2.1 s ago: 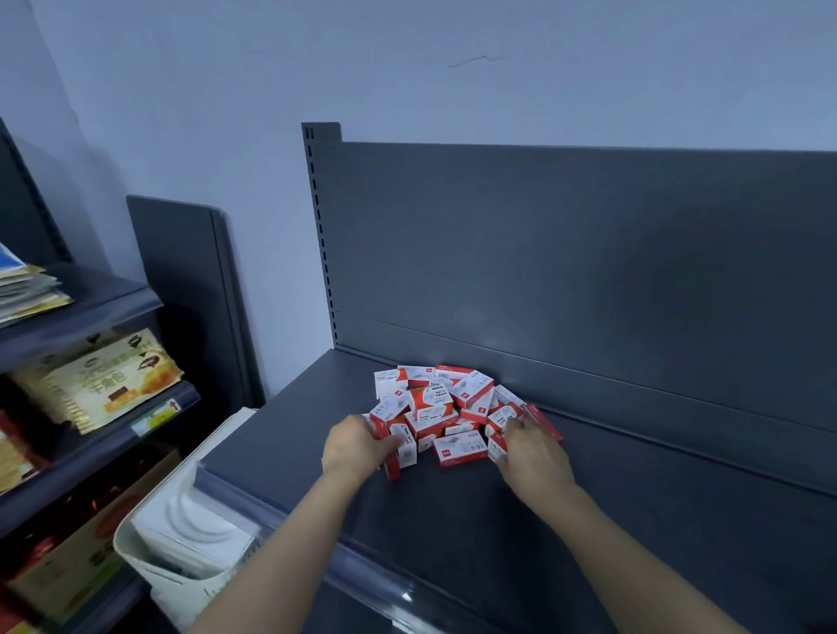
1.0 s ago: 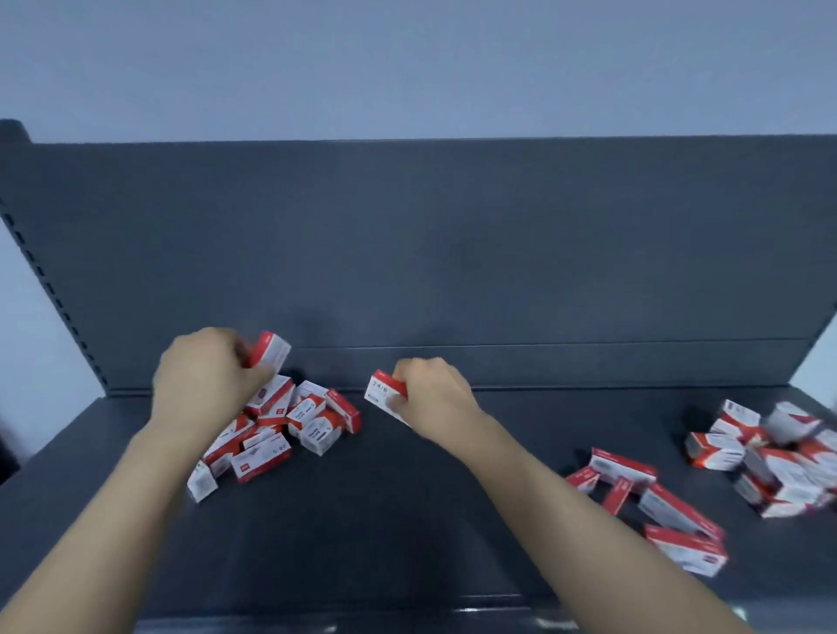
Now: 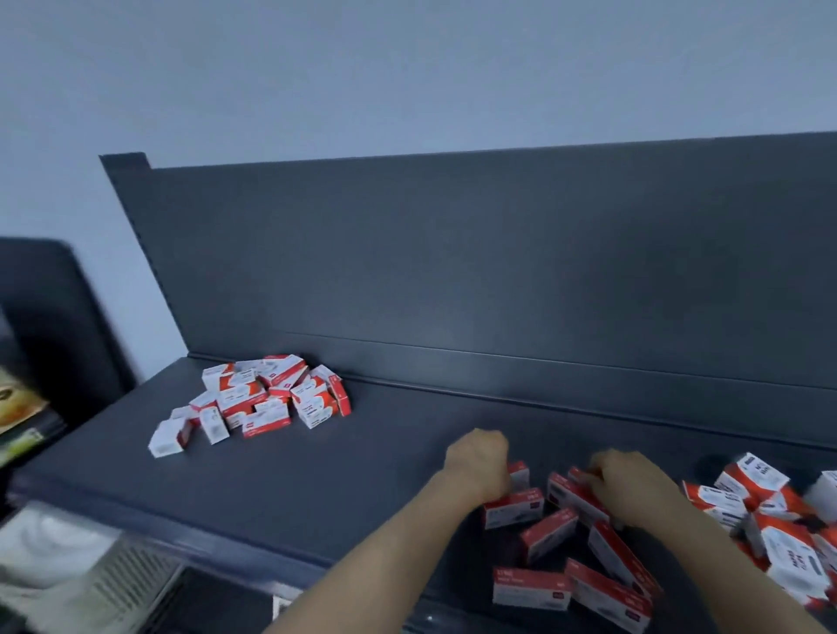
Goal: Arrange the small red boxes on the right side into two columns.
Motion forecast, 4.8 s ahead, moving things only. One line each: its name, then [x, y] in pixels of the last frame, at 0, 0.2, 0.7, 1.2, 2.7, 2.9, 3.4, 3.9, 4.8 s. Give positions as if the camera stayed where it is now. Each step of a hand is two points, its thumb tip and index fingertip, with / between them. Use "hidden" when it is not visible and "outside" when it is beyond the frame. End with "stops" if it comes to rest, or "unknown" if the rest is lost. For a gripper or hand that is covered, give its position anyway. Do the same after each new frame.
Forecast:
orange and white paper clip box: [213, 424] [213, 424] [213, 424] [213, 424] [381, 352] [525, 381] [800, 448] [776, 473] hidden
orange and white paper clip box: [237, 380] [237, 380] [237, 380] [237, 380] [424, 350] [574, 391] outside [816, 490] hidden
left hand: [498, 468]/[493, 472] [489, 437]/[468, 440] [300, 383]/[289, 366] [171, 363]/[172, 354] [400, 358]/[384, 337] [550, 394]/[526, 355] outside/[788, 409] [800, 509]/[765, 467] [405, 376]/[380, 340]
right hand: [581, 471]/[589, 477] [543, 442]/[560, 435] [361, 384]/[379, 348] [245, 384]/[261, 370] [414, 359]/[435, 335] [565, 399]/[586, 373] outside [809, 485]/[823, 471] [423, 371]/[445, 327]

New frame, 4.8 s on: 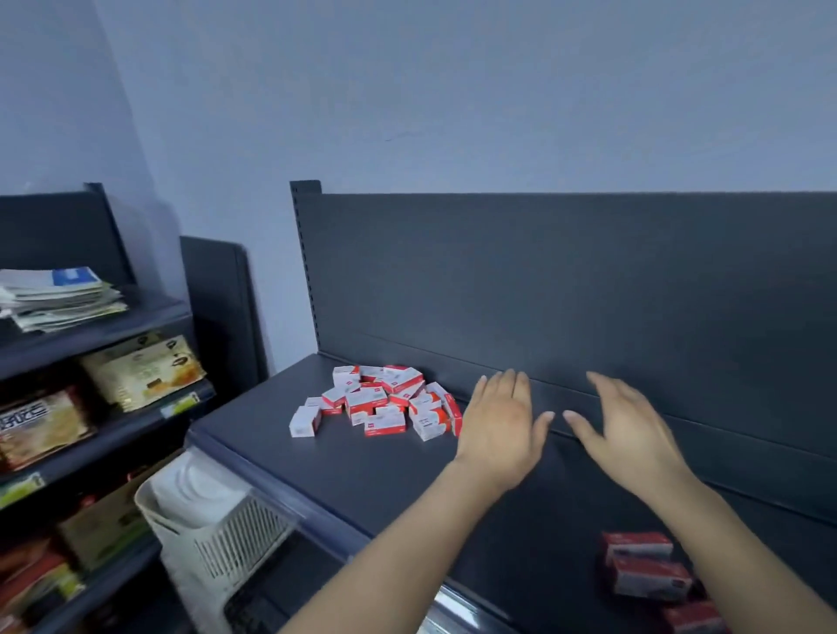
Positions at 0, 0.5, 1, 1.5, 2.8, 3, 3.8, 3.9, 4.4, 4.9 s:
red and white staple box: [336, 395] [336, 395] [340, 385] [340, 367] [672, 549] [676, 548] hidden hidden hidden hidden
red and white staple box: [366, 399] [366, 399] [351, 403] [360, 392] [739, 563] [736, 559] hidden hidden hidden hidden
orange and white paper clip box: [305, 420] [305, 420] [305, 420] [305, 420] [305, 420] [305, 420] [305, 420] [305, 420] [307, 417] [319, 368]
orange and white paper clip box: hidden hidden hidden hidden [369, 410] [369, 410] [352, 401] [350, 400] [342, 396] [351, 370]
left hand: [546, 408]/[519, 368] [329, 380]/[320, 364] [336, 392]/[332, 382] [336, 380]/[327, 378] [658, 564]/[644, 547] [674, 562]/[642, 539] [393, 392]/[382, 378] [354, 383]/[339, 376] [329, 411]/[305, 411] [327, 369]/[311, 377]
right hand: [565, 407]/[590, 366] [361, 381]/[381, 358] [361, 410]/[354, 387] [356, 406]/[362, 385] [726, 570]/[750, 566] [712, 563]/[742, 562] [411, 400]/[426, 394] [377, 393]/[392, 385] [342, 400]/[363, 387] [357, 374]/[374, 360]

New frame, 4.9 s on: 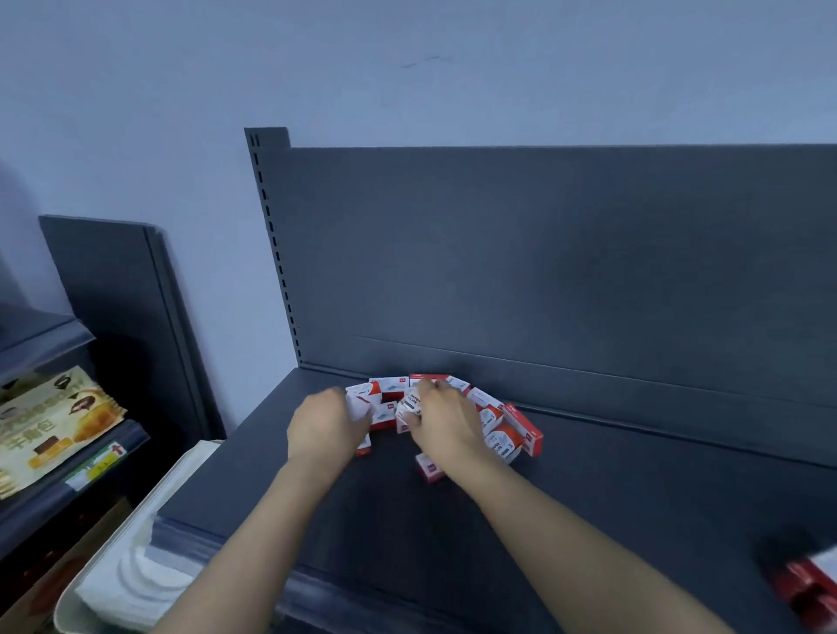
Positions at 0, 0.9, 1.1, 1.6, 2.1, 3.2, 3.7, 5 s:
orange and white paper clip box: [357, 408] outside outside outside outside stops
orange and white paper clip box: [411, 405] outside outside outside outside stops
red and white staple box: [362, 446] [362, 446] [362, 446] [362, 446] [362, 446] hidden [356, 445] outside
red and white staple box: [430, 467] [430, 467] [430, 467] [430, 467] [430, 467] [430, 467] [406, 477] outside
left hand: [362, 404]/[346, 421] outside outside outside outside [398, 422]/[376, 392] [368, 451]/[358, 432] outside
right hand: [408, 404]/[421, 381] outside outside outside outside [441, 463]/[419, 421] [404, 487]/[398, 451] outside

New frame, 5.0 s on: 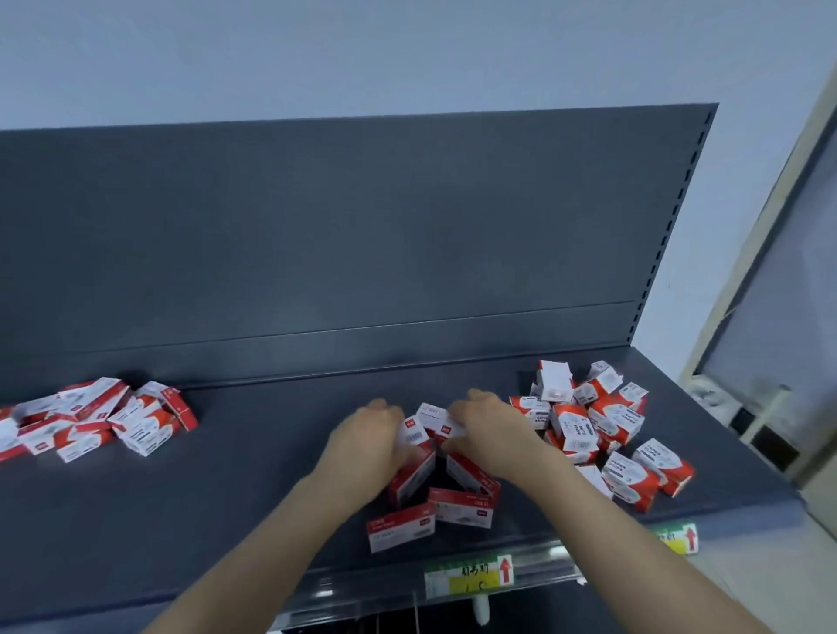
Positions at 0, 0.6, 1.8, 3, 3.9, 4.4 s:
red and white staple box: [412, 431] [416, 465] hidden hidden [401, 471] [401, 471]
red and white staple box: [438, 421] [455, 453] hidden hidden [466, 461] [466, 461]
orange and white paper clip box: outside outside outside outside [430, 327] [511, 353]
red and white staple box: outside outside outside outside [424, 407] hidden
left hand: [425, 442]/[398, 430] [424, 470]/[413, 441] outside outside [440, 328]/[431, 322] [515, 359]/[502, 360]
right hand: [441, 436]/[453, 417] [437, 458]/[441, 429] [34, 416]/[53, 386] outside [436, 406]/[443, 390] [505, 390]/[514, 376]

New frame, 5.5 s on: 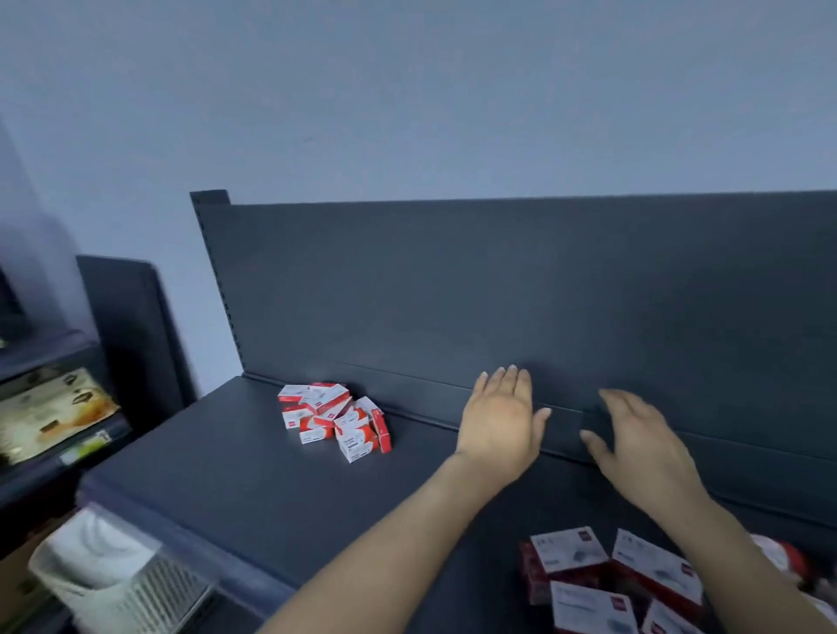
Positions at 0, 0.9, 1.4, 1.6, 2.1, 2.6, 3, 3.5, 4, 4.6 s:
red and white staple box: [297, 417] [299, 408] [298, 400] [320, 371] [540, 437] [577, 505] stops
red and white staple box: [331, 399] [301, 388] [318, 386] [351, 379] [605, 462] [629, 511] [643, 529] stops
left hand: [543, 399]/[521, 357] [301, 409]/[299, 407] [286, 395]/[288, 395] [311, 371]/[311, 376] [529, 430]/[531, 429] [555, 493]/[557, 502] [563, 478]/[536, 462] [409, 418]/[399, 404] [318, 406]/[317, 397] [312, 442]/[318, 410]
right hand: [581, 426]/[600, 382] [296, 406]/[332, 380] [315, 398]/[344, 375] [344, 392]/[379, 364] [580, 472]/[627, 437] [613, 518]/[649, 497] [595, 477]/[628, 461] [422, 418]/[447, 389] [337, 421]/[354, 409] [341, 444]/[366, 416]

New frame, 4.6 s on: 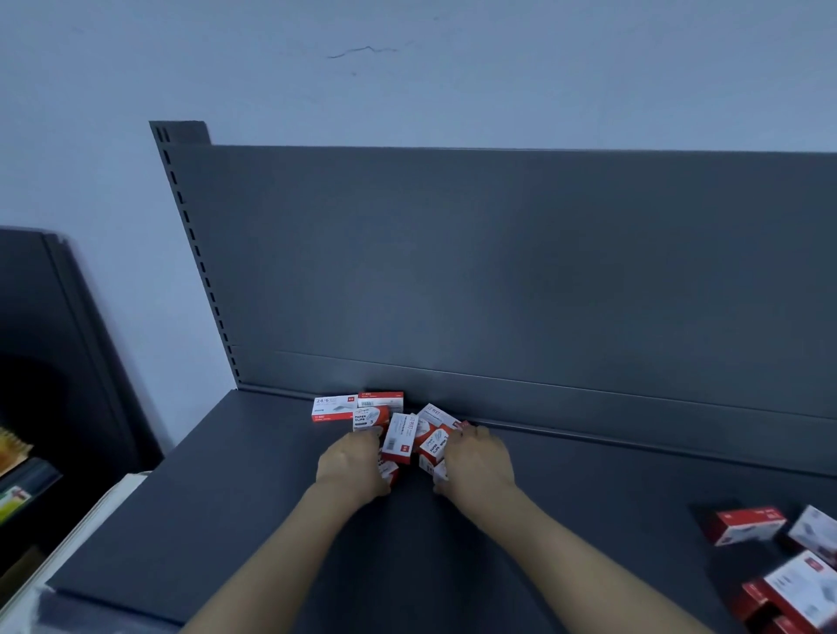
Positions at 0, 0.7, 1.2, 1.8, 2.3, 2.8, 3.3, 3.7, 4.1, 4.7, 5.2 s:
orange and white paper clip box: [387, 471] [547, 381] outside outside outside stops
orange and white paper clip box: [442, 473] [613, 421] outside outside outside hidden hidden hidden hidden hidden hidden
red and white staple box: [399, 437] [399, 437] [399, 437] [399, 437] [399, 437] [399, 437] [397, 440] [396, 442] [390, 445] [645, 423] [817, 516]
red and white staple box: [486, 445] [486, 445] [486, 445] [486, 445] [486, 445] [486, 445] [486, 445] [479, 433] [485, 437] [696, 427] outside
left hand: [393, 477]/[384, 432] [568, 400]/[539, 379] outside outside outside [776, 408]/[715, 357] [439, 407]/[410, 385] [400, 434]/[384, 451] [394, 429]/[384, 437] [655, 413]/[645, 404] [808, 511]/[810, 515]
right hand: [436, 476]/[454, 433] [620, 426]/[640, 424] outside outside outside [804, 400]/[803, 344] [479, 411]/[489, 382] [474, 441]/[489, 428] [491, 441]/[498, 427] [702, 436]/[713, 430] outside

